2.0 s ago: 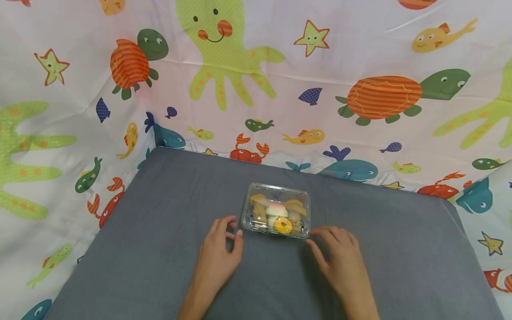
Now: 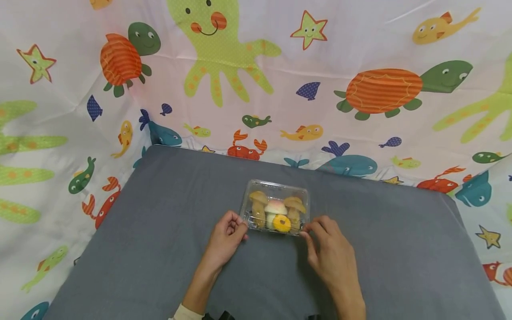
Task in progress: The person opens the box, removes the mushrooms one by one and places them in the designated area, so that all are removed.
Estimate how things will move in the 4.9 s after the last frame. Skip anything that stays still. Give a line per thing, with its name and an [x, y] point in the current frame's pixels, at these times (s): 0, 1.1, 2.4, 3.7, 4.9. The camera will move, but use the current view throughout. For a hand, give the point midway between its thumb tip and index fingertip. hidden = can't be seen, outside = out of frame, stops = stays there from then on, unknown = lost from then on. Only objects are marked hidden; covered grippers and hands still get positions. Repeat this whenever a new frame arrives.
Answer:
right hand: [304, 232] [314, 215] [320, 175] [314, 177] [310, 186]

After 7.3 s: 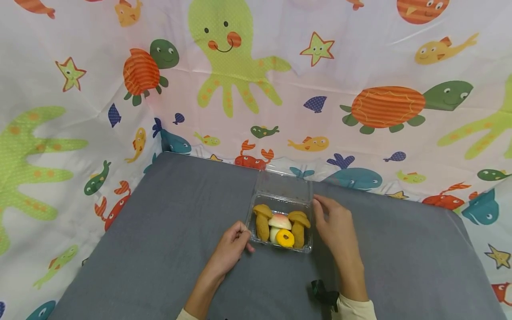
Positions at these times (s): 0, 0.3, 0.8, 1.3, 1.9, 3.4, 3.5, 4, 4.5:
right hand: [316, 199] [311, 198] [304, 201] [292, 209] [278, 210] [264, 210] [264, 210] [266, 205] [271, 202]

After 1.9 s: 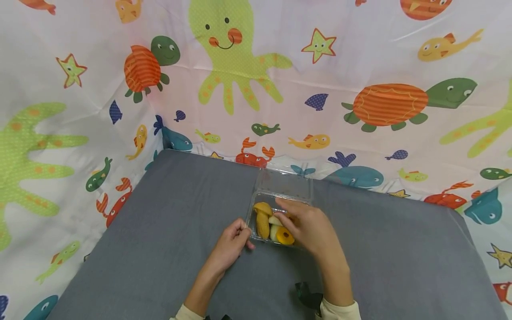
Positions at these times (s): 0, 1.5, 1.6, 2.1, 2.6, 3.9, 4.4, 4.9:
yellow-brown toy mushroom: [262, 220] [263, 221] [263, 220] [265, 219] [269, 217] [299, 204] [319, 202] [328, 205]
right hand: [278, 208] [264, 207] [264, 208] [267, 203] [272, 200] [304, 189] [326, 188] [337, 191]

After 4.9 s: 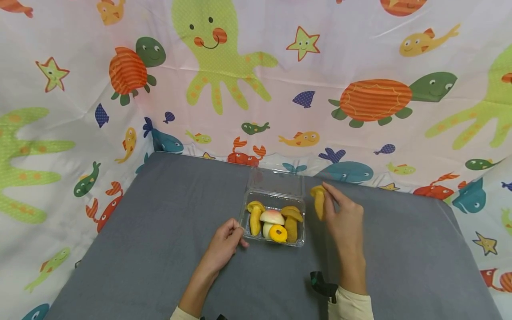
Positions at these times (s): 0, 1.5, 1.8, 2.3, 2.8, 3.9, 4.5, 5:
right hand: [327, 187] [323, 194] [320, 194] [322, 197] [323, 198] [325, 197] [324, 204] [320, 208]

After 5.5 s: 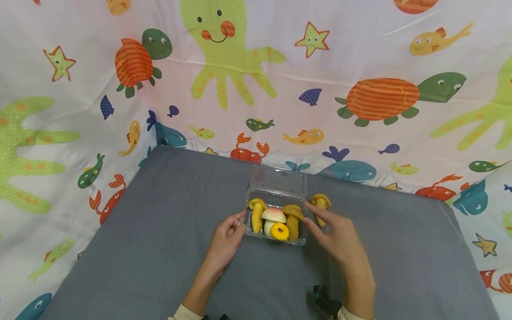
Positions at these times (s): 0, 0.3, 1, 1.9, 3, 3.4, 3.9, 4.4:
yellow-brown toy mushroom: [293, 222] [293, 222] [293, 222] [293, 222] [301, 218] [305, 216] [312, 215] [319, 212]
right hand: [306, 213] [299, 214] [295, 213] [298, 210] [308, 204] [313, 201] [320, 200] [326, 197]

